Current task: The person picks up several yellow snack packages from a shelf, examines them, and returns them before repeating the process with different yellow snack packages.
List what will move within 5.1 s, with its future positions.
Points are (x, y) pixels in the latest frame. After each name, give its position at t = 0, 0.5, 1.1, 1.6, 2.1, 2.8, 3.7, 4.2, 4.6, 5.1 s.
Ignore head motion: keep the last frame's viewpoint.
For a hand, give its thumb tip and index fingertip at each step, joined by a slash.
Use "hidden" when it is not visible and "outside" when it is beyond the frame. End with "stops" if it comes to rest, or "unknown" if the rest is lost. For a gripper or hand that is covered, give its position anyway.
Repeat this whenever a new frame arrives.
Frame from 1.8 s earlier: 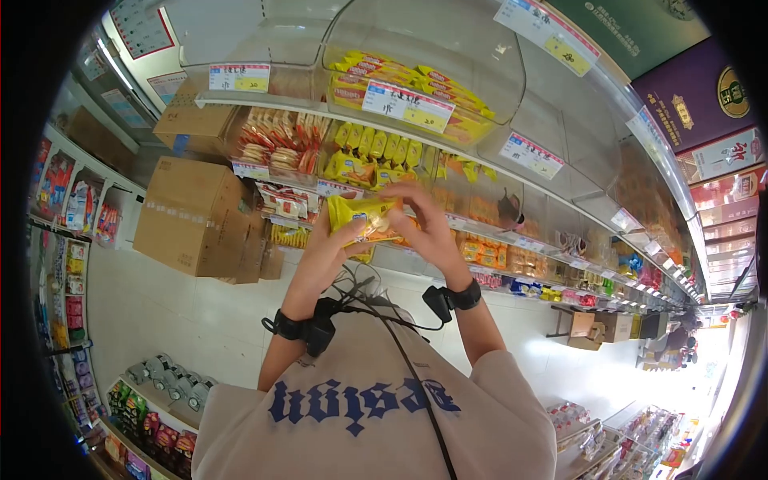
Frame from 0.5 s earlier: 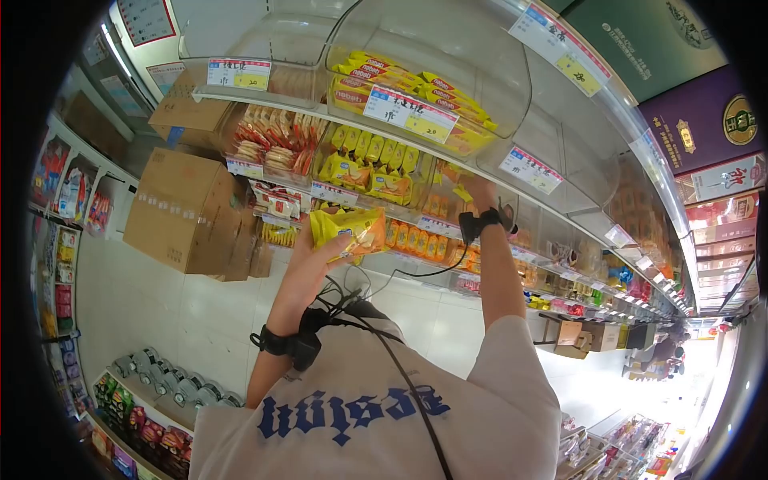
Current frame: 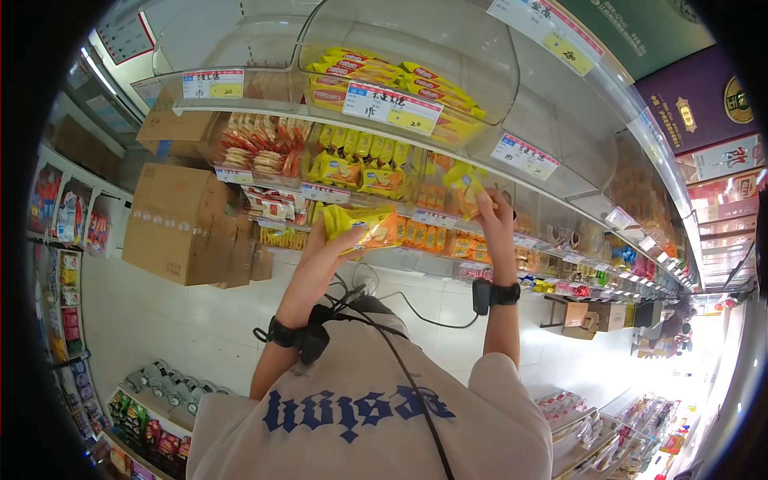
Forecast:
stack of yellow snack packages: (360, 227) (369, 230) (324, 258) (294, 252) (317, 257) (331, 230) (330, 212) (331, 214) (330, 215) hidden
yellow snack package: (467, 190) (410, 239) (349, 277) (307, 266) (329, 275) (336, 234) hidden hidden hidden hidden
left hand: (360, 228)/(351, 208) (377, 239)/(371, 214) (331, 273)/(320, 252) (301, 278)/(293, 241) (316, 263)/(310, 244) (287, 279)/(293, 269) (268, 309)/(275, 302) (272, 307)/(280, 300) (276, 306)/(284, 300) (277, 304)/(287, 300)
right hand: (479, 197)/(478, 190) (423, 242)/(427, 224) (356, 295)/(340, 249) (313, 282)/(312, 238) (329, 287)/(327, 245) (332, 233)/(338, 227) (309, 217)/(349, 208) (316, 221)/(343, 205) (317, 221)/(336, 204) (313, 210)/(345, 202)

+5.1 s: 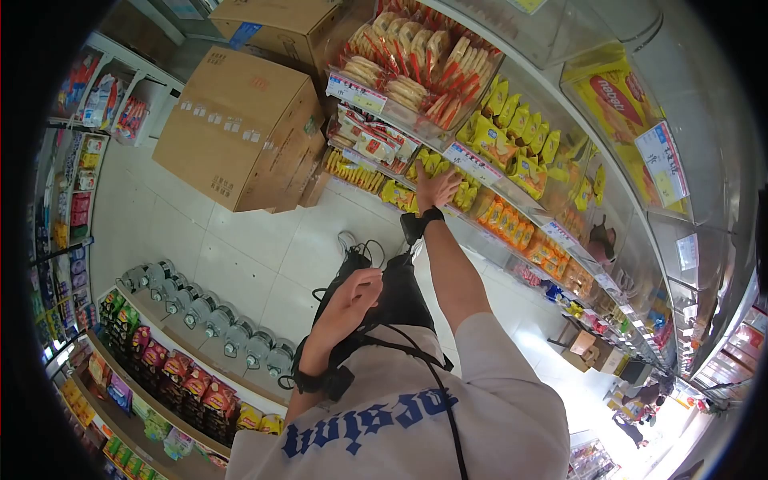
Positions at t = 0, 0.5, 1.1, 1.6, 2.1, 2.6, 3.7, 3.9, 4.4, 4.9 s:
yellow snack package: hidden hidden hidden hidden hidden hidden (580, 277) (554, 270) (535, 241) (495, 214)
yellow snack package: hidden hidden hidden hidden hidden hidden hidden hidden (574, 190) (611, 220)
left hand: (377, 283)/(382, 274) (383, 277)/(387, 270) (391, 271)/(395, 262) (414, 273)/(414, 263) (475, 258)/(476, 244) (510, 264)/(505, 244) (551, 280)/(547, 244) (559, 286)/(556, 251) (547, 262)/(543, 222) (499, 204)/(488, 182)
right hand: (418, 162)/(455, 167) (430, 163)/(441, 158) (444, 173)/(451, 166) (439, 188)/(452, 177) (542, 275)/(528, 260) (568, 161)/(581, 145) (589, 272)/(608, 230) (590, 262)/(605, 225) (556, 186)/(563, 186) (610, 216)/(621, 206)

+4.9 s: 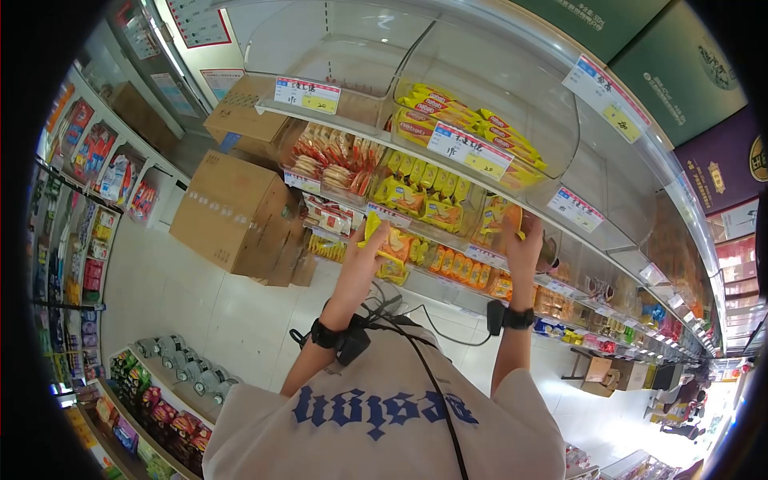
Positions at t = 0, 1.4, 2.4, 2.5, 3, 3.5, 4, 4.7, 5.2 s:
yellow snack package: (388, 240) (399, 244) (414, 237) (414, 237) (397, 239) (396, 237) (365, 238) (355, 277) (409, 248)
yellow snack package: (514, 223) (405, 242) (426, 238) (426, 237) (406, 239) (404, 238) (372, 240) (360, 279) hidden
yellow snack package: hidden (501, 212) (444, 251) (444, 251) (434, 258) (415, 250) (382, 249) (366, 282) hidden
left hand: (380, 230)/(383, 221) (405, 244)/(394, 222) (421, 248)/(420, 228) (422, 249)/(421, 228) (409, 247)/(408, 235) (409, 262)/(392, 226) (380, 253)/(367, 235) (359, 278)/(352, 272) (344, 288)/(344, 275)
right hand: (508, 219)/(522, 208) (492, 210)/(509, 206) (459, 277)/(465, 243) (458, 279)/(464, 246) (443, 273)/(448, 252) (417, 267)/(426, 227) (389, 265)/(391, 237) (363, 292)/(366, 256) (394, 254)/(422, 235)

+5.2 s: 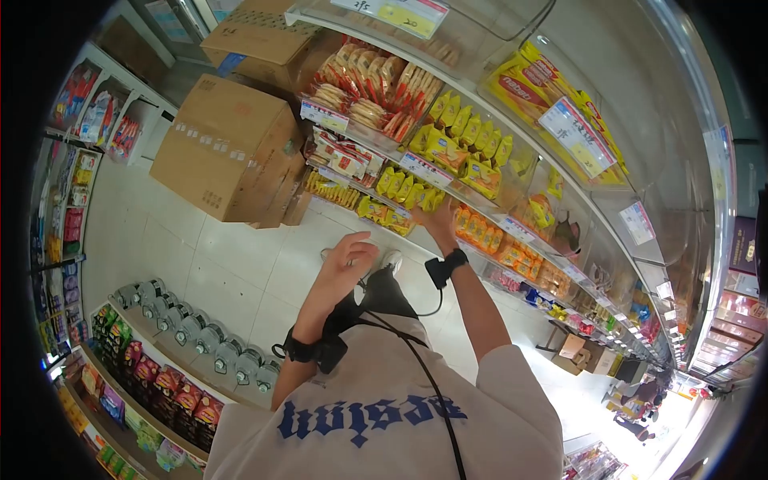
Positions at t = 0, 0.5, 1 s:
left hand: (374, 256)/(371, 237) (359, 262)/(359, 251) (359, 262)/(360, 251)

